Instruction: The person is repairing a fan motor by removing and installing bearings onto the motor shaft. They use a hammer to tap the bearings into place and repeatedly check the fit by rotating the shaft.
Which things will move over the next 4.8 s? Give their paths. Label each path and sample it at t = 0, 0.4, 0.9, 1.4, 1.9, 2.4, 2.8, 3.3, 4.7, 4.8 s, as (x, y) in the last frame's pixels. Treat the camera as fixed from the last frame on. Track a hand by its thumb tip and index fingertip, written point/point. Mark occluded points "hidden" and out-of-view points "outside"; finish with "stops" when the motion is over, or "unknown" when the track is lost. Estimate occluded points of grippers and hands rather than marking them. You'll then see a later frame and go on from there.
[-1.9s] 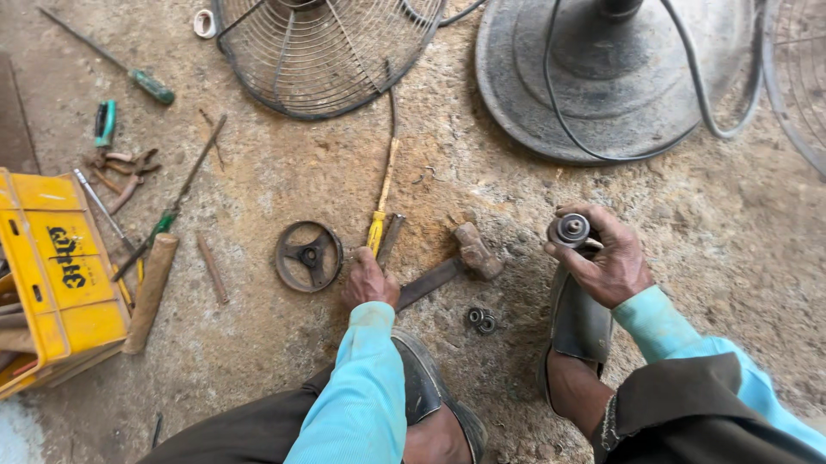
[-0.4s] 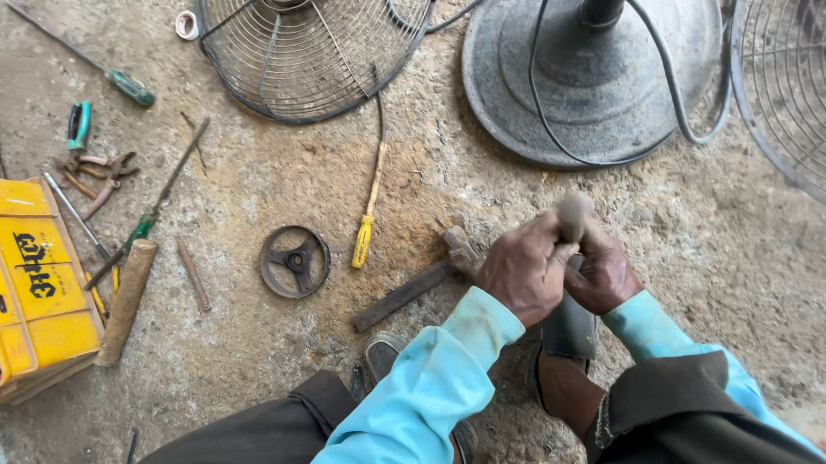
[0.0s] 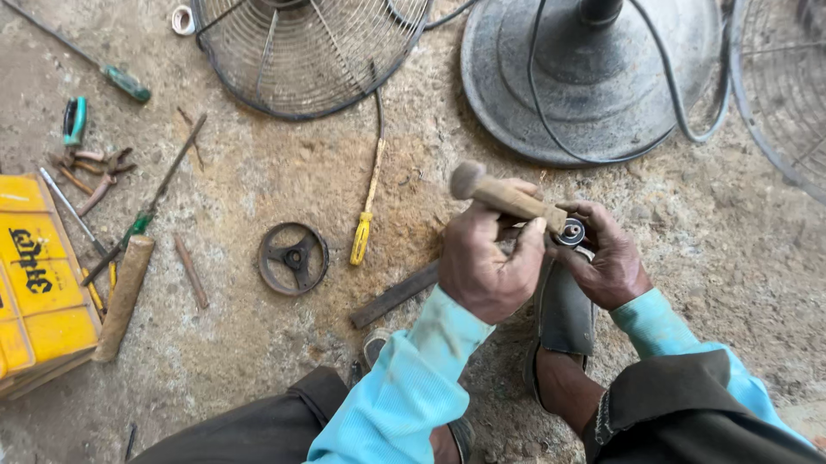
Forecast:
motor rotor shaft with bearings: (570, 233) (573, 239) (556, 238) (551, 244) (551, 246) hidden hidden hidden hidden hidden
hammer: (413, 286) (413, 286) (413, 286) (421, 283) (465, 263) hidden (584, 329) (591, 270) (567, 267) (575, 269)
steel chisel: (510, 200) (561, 199) (590, 197) (589, 204) (581, 206) hidden hidden hidden hidden hidden
left hand: (535, 222)/(533, 194) (567, 224)/(558, 211) (506, 234)/(481, 214) (430, 290)/(416, 264) (472, 256)/(473, 252) (566, 302)/(546, 297) (565, 291)/(534, 286) (565, 284)/(527, 273) (550, 307)/(511, 305) (554, 304)/(517, 305)
right hand: (550, 249)/(561, 206) (545, 251)/(551, 204) (561, 229)/(557, 219) (558, 233)/(554, 227) (553, 236)/(548, 230) (558, 247)/(554, 231) (560, 246)/(549, 233) (552, 255)/(543, 243) stops

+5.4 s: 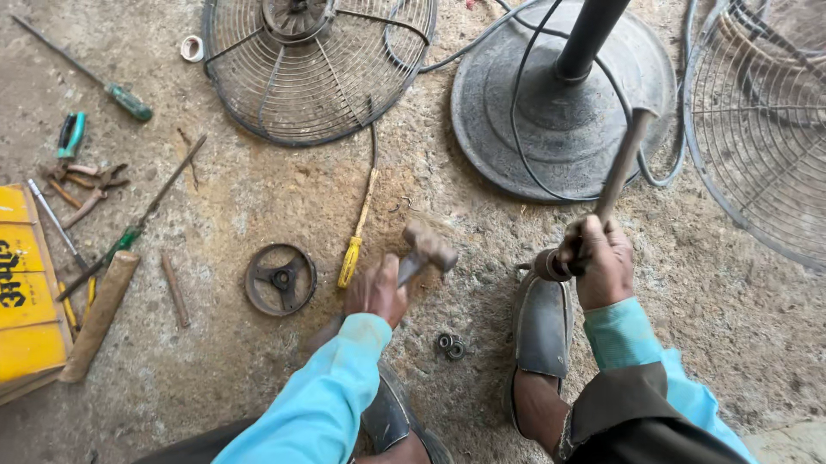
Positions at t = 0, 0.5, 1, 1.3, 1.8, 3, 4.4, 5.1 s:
motor rotor shaft with bearings: (552, 266) (571, 273) (584, 287) (571, 283) (560, 331) outside outside (275, 457)
hammer: (405, 268) (387, 288) stops
steel chisel: (616, 180) (666, 184) (702, 212) (658, 304) hidden hidden hidden hidden
left hand: (394, 278)/(394, 272) (556, 314)/(541, 230) (564, 312)/(560, 244) (553, 309)/(550, 245) (532, 385)/(542, 307) outside outside/(272, 460) outside/(213, 427)
right hand: (590, 218)/(580, 227) (675, 211)/(650, 223) (707, 247)/(686, 262) (647, 328)/(650, 334) (626, 350)/(612, 295) outside outside/(303, 353) outside/(325, 362)

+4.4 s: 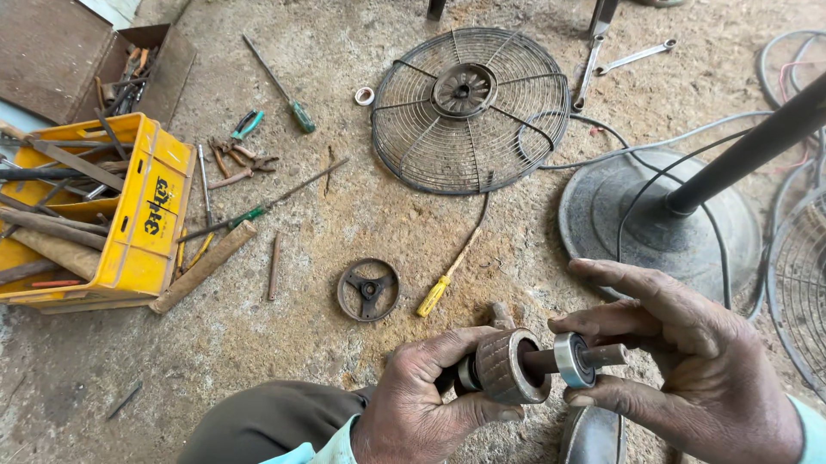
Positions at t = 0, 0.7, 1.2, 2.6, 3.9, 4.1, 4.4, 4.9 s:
motor rotor shaft with bearings: (512, 366) (505, 345) (535, 327) (630, 317) stops
left hand: (517, 414)/(516, 339) (483, 380)/(476, 303) (479, 332)/(487, 287) (638, 261)/(626, 259) (646, 243)/(634, 256) (648, 242)/(632, 257) (645, 246)/(631, 260) (653, 246)/(640, 259)
right hand: (593, 397)/(587, 264) (577, 377)/(567, 289) (589, 355)/(576, 299) (671, 352)/(618, 361) (652, 359)/(607, 357) stops

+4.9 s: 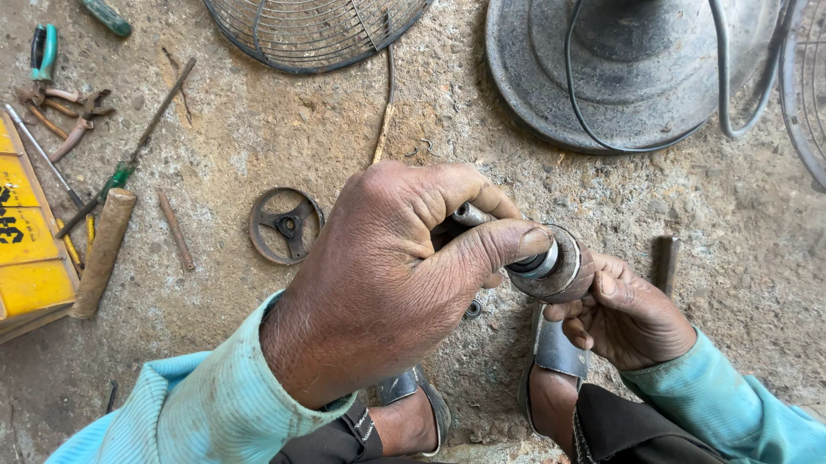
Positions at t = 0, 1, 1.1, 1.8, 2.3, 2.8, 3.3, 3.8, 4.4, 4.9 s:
motor rotor shaft with bearings: (554, 266) (552, 264) (552, 264) (537, 403) outside outside outside outside outside outside
left hand: (534, 231)/(525, 242) (531, 237)/(522, 242) (525, 240)/(522, 245) outside outside outside outside outside outside outside
right hand: (607, 279)/(556, 270) (607, 275)/(552, 261) (607, 275)/(550, 261) (619, 382)/(586, 313) outside/(575, 434) outside/(568, 404) outside/(533, 430) outside outside outside

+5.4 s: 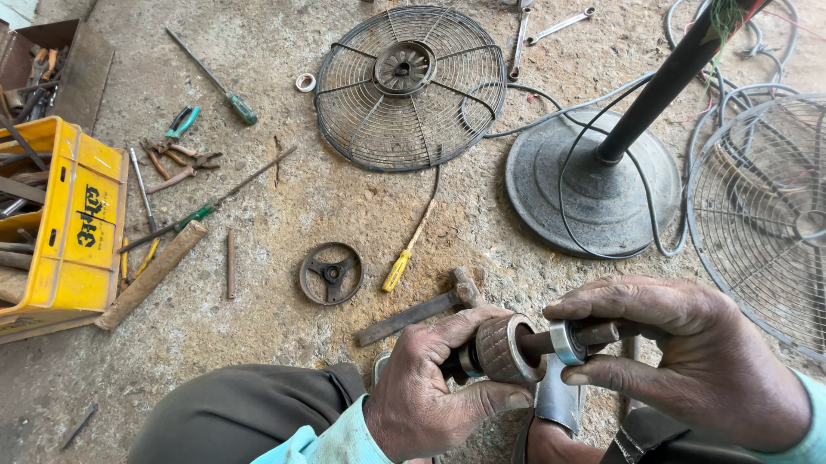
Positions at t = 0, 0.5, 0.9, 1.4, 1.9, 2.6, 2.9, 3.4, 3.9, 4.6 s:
left hand: (525, 405)/(525, 334) (529, 403)/(521, 322) (529, 405)/(523, 320) (527, 404)/(519, 320) (523, 404)/(518, 322) stops

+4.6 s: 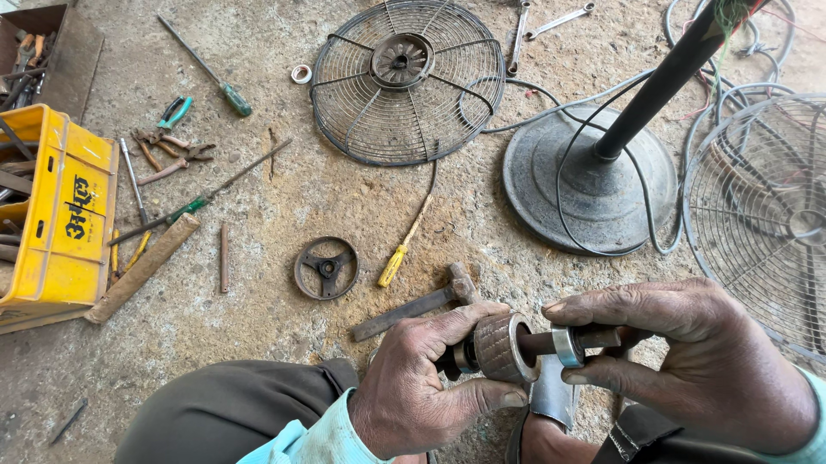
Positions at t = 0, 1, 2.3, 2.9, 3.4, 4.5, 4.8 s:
motor rotor shaft with bearings: (505, 347) (545, 300) (554, 272) (549, 274) (590, 285) (683, 329) (731, 361)
left hand: (520, 402)/(516, 317) (510, 311)/(515, 291) (525, 242)/(527, 240) (518, 239)/(526, 240) (610, 239)/(586, 256) (399, 323)/(403, 317) (558, 361)/(559, 358)
right hand: (582, 379)/(556, 312) (608, 310)/(565, 300) (591, 302)/(556, 297) (581, 315)/(563, 294) (573, 300)/(575, 247) (731, 303)/(702, 317) (795, 345)/(754, 340)

